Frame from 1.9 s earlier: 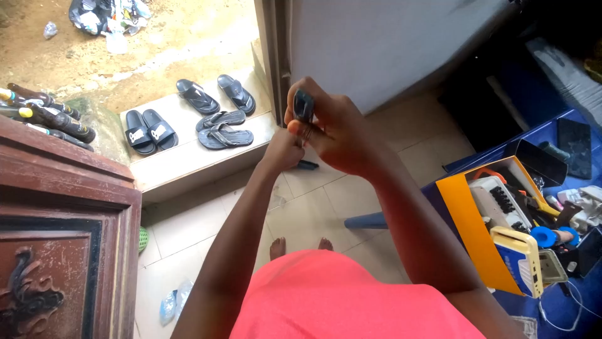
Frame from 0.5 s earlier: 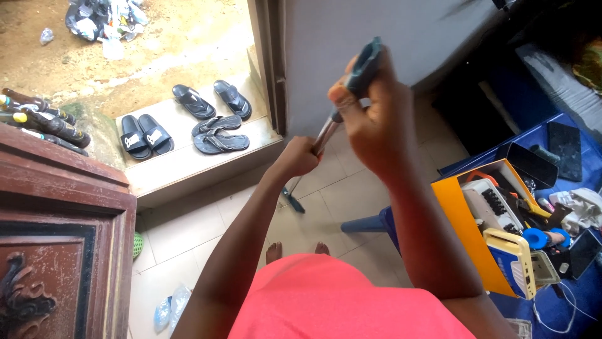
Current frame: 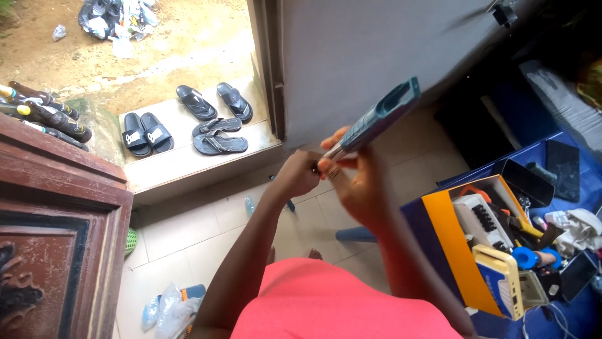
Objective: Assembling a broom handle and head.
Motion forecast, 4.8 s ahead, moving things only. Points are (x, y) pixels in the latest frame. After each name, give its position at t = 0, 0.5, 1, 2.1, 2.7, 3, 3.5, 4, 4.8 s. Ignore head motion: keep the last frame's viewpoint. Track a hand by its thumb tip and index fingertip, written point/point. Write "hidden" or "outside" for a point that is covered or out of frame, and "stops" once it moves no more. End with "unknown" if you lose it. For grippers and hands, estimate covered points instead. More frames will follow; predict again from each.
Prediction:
long-handled teal broom: (331, 155) (349, 161) (369, 158) (338, 201) (323, 289) (308, 321) outside outside outside
left hand: (320, 173)/(321, 173) (345, 176)/(341, 175) (365, 175)/(364, 173) (342, 212)/(338, 210) (327, 294)/(324, 300) (316, 319)/(313, 331) outside outside outside
right hand: (320, 164)/(332, 141) (348, 175)/(354, 150) (365, 173)/(376, 149) (329, 223)/(333, 197) (315, 321)/(319, 289) outside/(303, 324) outside outside outside

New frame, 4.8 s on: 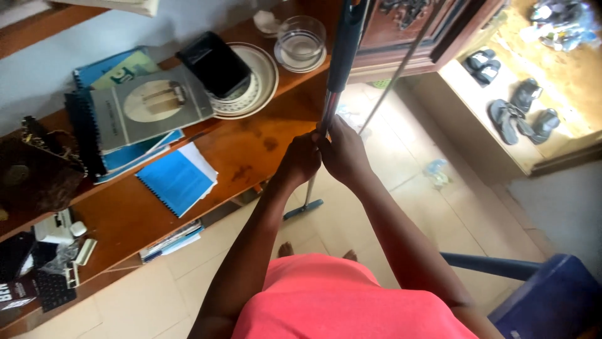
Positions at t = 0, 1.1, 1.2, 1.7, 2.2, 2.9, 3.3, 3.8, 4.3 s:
long-handled teal broom: (325, 124) (329, 82) (346, 75) (428, 65) (492, 61) (511, 28) (524, 11) (517, 2) (478, 32)
long-handled teal dustpan with plastic litter: (400, 71) (400, 71) (400, 71) (400, 71) (424, 56) (417, 37) (415, 35) (415, 39) (413, 41)
left hand: (316, 145)/(321, 143) (332, 110)/(326, 111) (343, 108)/(339, 111) (403, 102)/(414, 96) (432, 87)/(432, 73) (421, 49)/(415, 9) (419, 42)/(414, 41) (421, 45)/(416, 43) (424, 44)/(418, 41)
right hand: (317, 136)/(321, 127) (322, 93)/(328, 84) (337, 83)/(344, 76) (420, 73)/(429, 71) (479, 63)/(486, 63) (502, 25)/(506, 23) (511, 10)/(512, 7) (484, 1)/(488, 6) (455, 30)/(458, 35)

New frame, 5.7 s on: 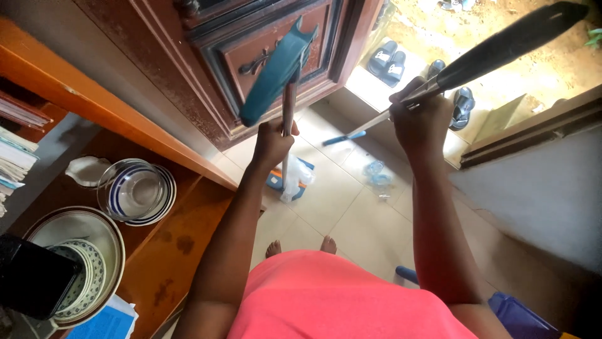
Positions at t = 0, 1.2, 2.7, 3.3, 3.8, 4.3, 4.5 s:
long-handled teal broom: (409, 102) (355, 115) (316, 108) (320, 102) (321, 96) stops
long-handled teal dustpan with plastic litter: (288, 118) (291, 123) (291, 126) (299, 128) stops
left hand: (287, 138)/(294, 133) (292, 142)/(297, 142) (295, 143)/(298, 149) (299, 145)/(302, 147) stops
right hand: (394, 96)/(395, 96) (343, 112)/(354, 102) (307, 117)/(311, 109) (283, 111)/(342, 47) (287, 78)/(344, 45) (283, 78)/(343, 35) (285, 75)/(343, 38)

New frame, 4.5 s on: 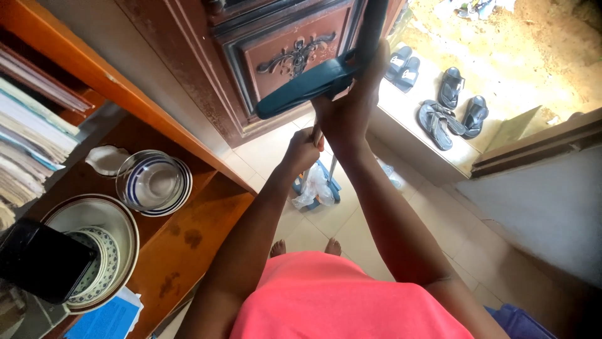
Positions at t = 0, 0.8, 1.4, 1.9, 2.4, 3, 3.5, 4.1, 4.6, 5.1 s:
long-handled teal broom: (352, 99) (355, 94) (345, 92) (335, 90) (340, 89) (334, 93) stops
long-handled teal dustpan with plastic litter: (316, 132) (321, 128) (314, 123) (307, 119) (310, 118) (443, 316) stops
left hand: (315, 147)/(320, 148) (318, 148)/(323, 146) (323, 148)/(314, 116) (318, 143)/(307, 113) (317, 143)/(309, 121) (289, 136)/(271, 110) (325, 166)/(330, 166) (475, 285)/(480, 248) outside outside
right hand: (312, 76)/(377, 41) (313, 91)/(362, 40) (318, 99)/(368, 39) (310, 102)/(348, 44) (313, 103)/(347, 52) (323, 125)/(368, 88) (327, 175)/(352, 151) (415, 302)/(450, 252) outside outside

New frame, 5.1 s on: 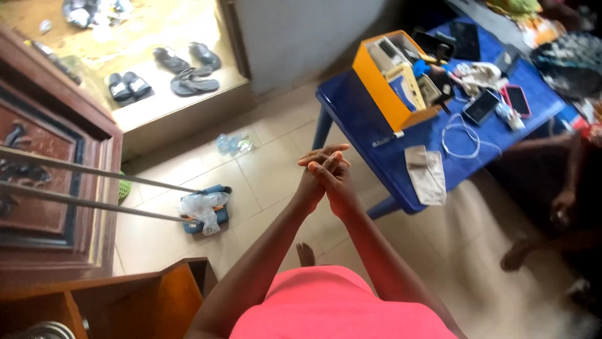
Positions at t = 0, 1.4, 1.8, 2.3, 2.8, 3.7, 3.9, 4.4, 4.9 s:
left hand: (335, 152)/(346, 147) (518, 164)/(515, 170) (534, 154)/(533, 157) (556, 115)/(554, 124) (525, 89)/(512, 86) (483, 83)/(474, 82) (486, 71)/(483, 73) (460, 41)/(459, 42) (372, 56)/(370, 57)
right hand: (312, 164)/(305, 165) (500, 160)/(488, 157) (525, 143)/(514, 141) (538, 112)/(527, 111) (513, 88)/(503, 88) (483, 78)/(477, 72) (475, 79)/(470, 72) (455, 72)/(454, 60) (425, 47)/(424, 38)

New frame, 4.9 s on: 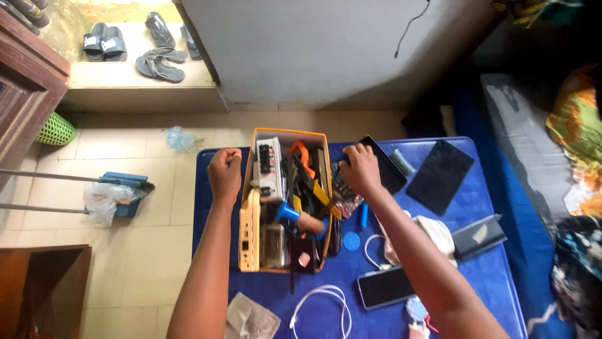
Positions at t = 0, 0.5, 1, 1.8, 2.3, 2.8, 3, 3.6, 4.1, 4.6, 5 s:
blue plastic table: (353, 247) (349, 236) (346, 236) (351, 232) (351, 211) (356, 190) (354, 182) (351, 150) (353, 132) (356, 118) (352, 110)
left hand: (238, 152)/(238, 152) (239, 153)/(237, 144) (250, 153)/(240, 143) (250, 146)/(241, 137) (247, 133)/(241, 123) (254, 115)/(246, 105) (256, 106)/(248, 96) (264, 71)/(257, 62) (270, 56)/(263, 48) (270, 43)/(263, 36) (267, 34)/(260, 26)
right hand: (341, 164)/(345, 151) (325, 145)/(332, 138) (325, 149)/(333, 144) (329, 144)/(335, 141) (322, 127)/(326, 120) (325, 107)/(330, 106) (328, 104)/(331, 100) (325, 72)/(328, 71) (333, 61)/(335, 59) (335, 46)/(336, 44) (333, 39)/(335, 37)

